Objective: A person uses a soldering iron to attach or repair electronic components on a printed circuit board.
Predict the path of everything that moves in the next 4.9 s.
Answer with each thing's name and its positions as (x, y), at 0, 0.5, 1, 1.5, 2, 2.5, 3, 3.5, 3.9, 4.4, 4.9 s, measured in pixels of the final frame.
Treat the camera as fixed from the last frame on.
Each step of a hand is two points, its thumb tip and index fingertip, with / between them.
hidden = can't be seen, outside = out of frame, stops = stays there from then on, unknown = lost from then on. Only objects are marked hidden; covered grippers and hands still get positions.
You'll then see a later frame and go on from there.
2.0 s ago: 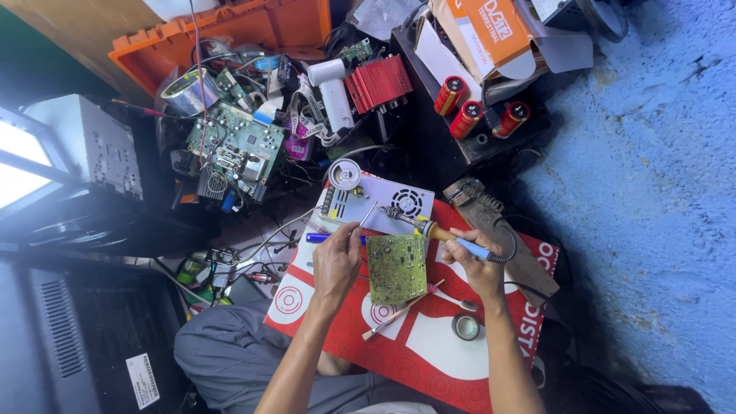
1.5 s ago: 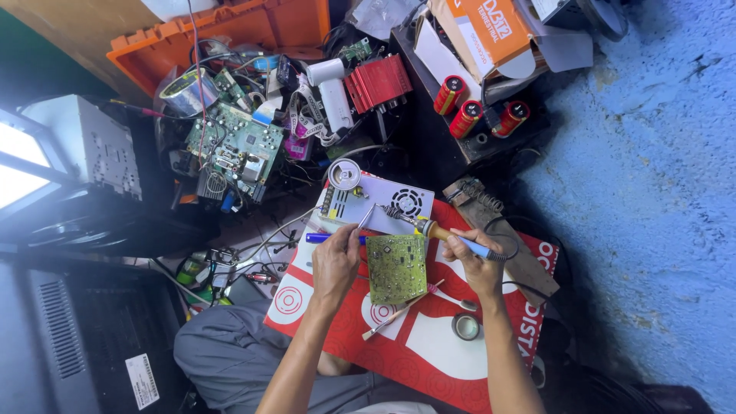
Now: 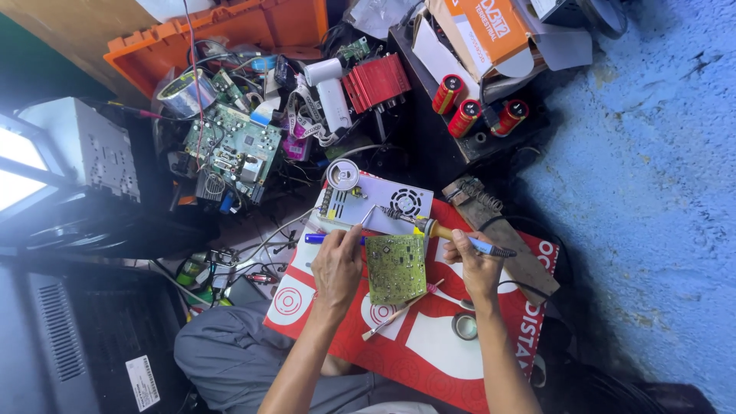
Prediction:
soldering iron with blue and tan handle: (443, 232) (440, 233) (450, 228) (434, 220) (440, 230) (440, 228) (439, 222) (438, 207) (436, 208) (424, 211) (434, 211)
metal tweezers: (363, 222) (361, 224) (353, 244) (363, 276) (359, 276) (356, 280) (349, 288) (355, 296) (356, 294) (356, 294) hidden
left hand: (356, 241)/(360, 230) (356, 241)/(358, 232) (345, 258)/(347, 250) (358, 281)/(362, 271) (360, 281)/(357, 270) (355, 287)/(356, 277) (368, 290)/(358, 276) (379, 301)/(358, 275) (353, 280)/(351, 271) (362, 272)/(356, 272) (354, 281)/(336, 278)
right hand: (456, 230)/(453, 243) (452, 232)/(452, 237) (469, 234)/(460, 223) (449, 231)/(443, 217) (456, 239)/(451, 225) (456, 239)/(449, 223) (450, 238)/(446, 219) (459, 224)/(452, 205) (446, 228)/(443, 209) (427, 232)/(426, 212) (439, 229)/(437, 213)

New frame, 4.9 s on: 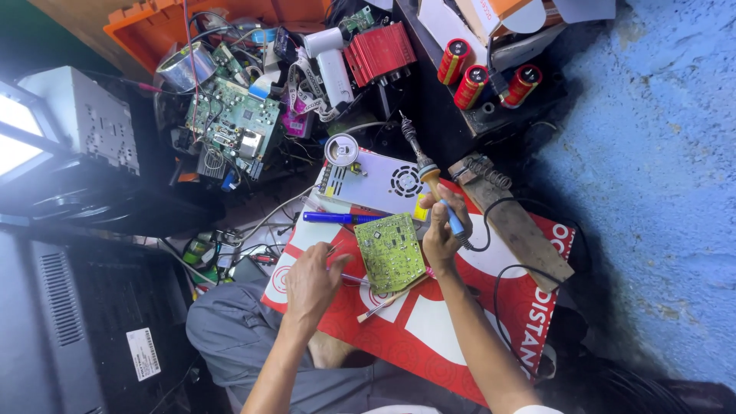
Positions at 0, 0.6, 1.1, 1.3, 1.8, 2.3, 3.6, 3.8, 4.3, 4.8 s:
soldering iron with blue and tan handle: (434, 184) (437, 183) (449, 176) (445, 176) (444, 176) (464, 156) (447, 163) stops
yellow-green circuit board: (390, 253) (386, 246) (393, 184) (389, 187) (397, 185) stops
thin solder wire: hidden hidden hidden hidden hidden (316, 297) (316, 297) (316, 297) (325, 295) (334, 292)
left hand: (350, 258)/(333, 255) (365, 238)/(361, 240) (372, 175)/(366, 177) (365, 188)/(354, 182) (367, 192)/(361, 179) (395, 264)/(390, 259) (394, 277)/(392, 268) (378, 269)/(382, 263) (320, 258)/(322, 250) (344, 288)/(343, 289)
right hand: (438, 203)/(437, 186) (441, 202)/(439, 186) (457, 202)/(456, 180) (452, 200)/(451, 180) (456, 199)/(453, 178) (480, 168)/(480, 157) (467, 169)/(459, 157) stops

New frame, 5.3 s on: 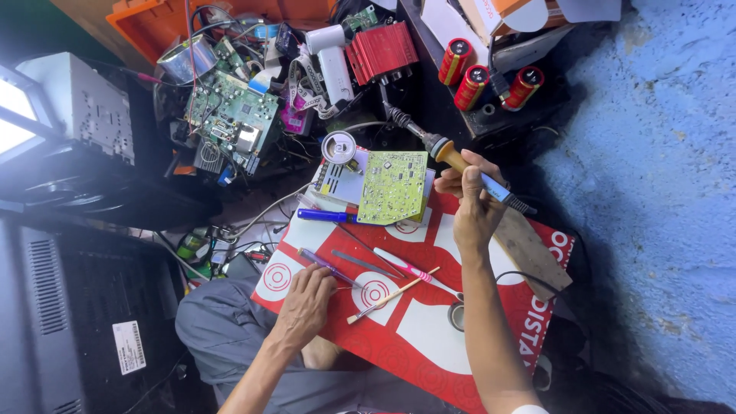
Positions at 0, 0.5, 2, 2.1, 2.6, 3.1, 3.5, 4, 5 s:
soldering iron with blue and tan handle: (452, 158) (451, 160) (478, 154) (480, 153) (480, 152) (486, 154) (493, 157) stops
thin solder wire: (336, 290) (341, 294) (353, 126) (354, 125) (351, 133) (353, 138) (353, 143) (354, 145) (359, 149)
left hand: (332, 289)/(334, 284) (338, 292)/(335, 290) (346, 139)/(347, 136) (343, 139)/(348, 133) (350, 142)/(348, 142) (354, 150)/(355, 151) (356, 154)/(356, 155) (354, 157)/(357, 158) (361, 160)/(360, 162)
right hand: (472, 168)/(463, 155) (474, 167)/(463, 156) (516, 141)/(493, 146) (517, 142)/(492, 146) (516, 140)/(492, 144) (518, 137)/(491, 143) (521, 142)/(497, 145) (528, 142)/(509, 147) (524, 143)/(507, 150)

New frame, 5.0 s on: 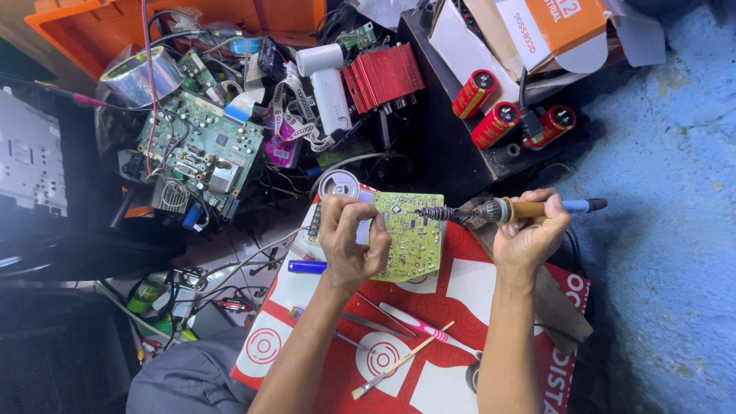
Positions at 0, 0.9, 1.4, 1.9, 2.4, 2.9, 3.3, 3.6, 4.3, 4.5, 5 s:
right hand: (557, 194)/(536, 200) (554, 195)/(532, 199) (552, 194)/(529, 198) (548, 193)/(525, 199) (547, 191)/(523, 196) stops

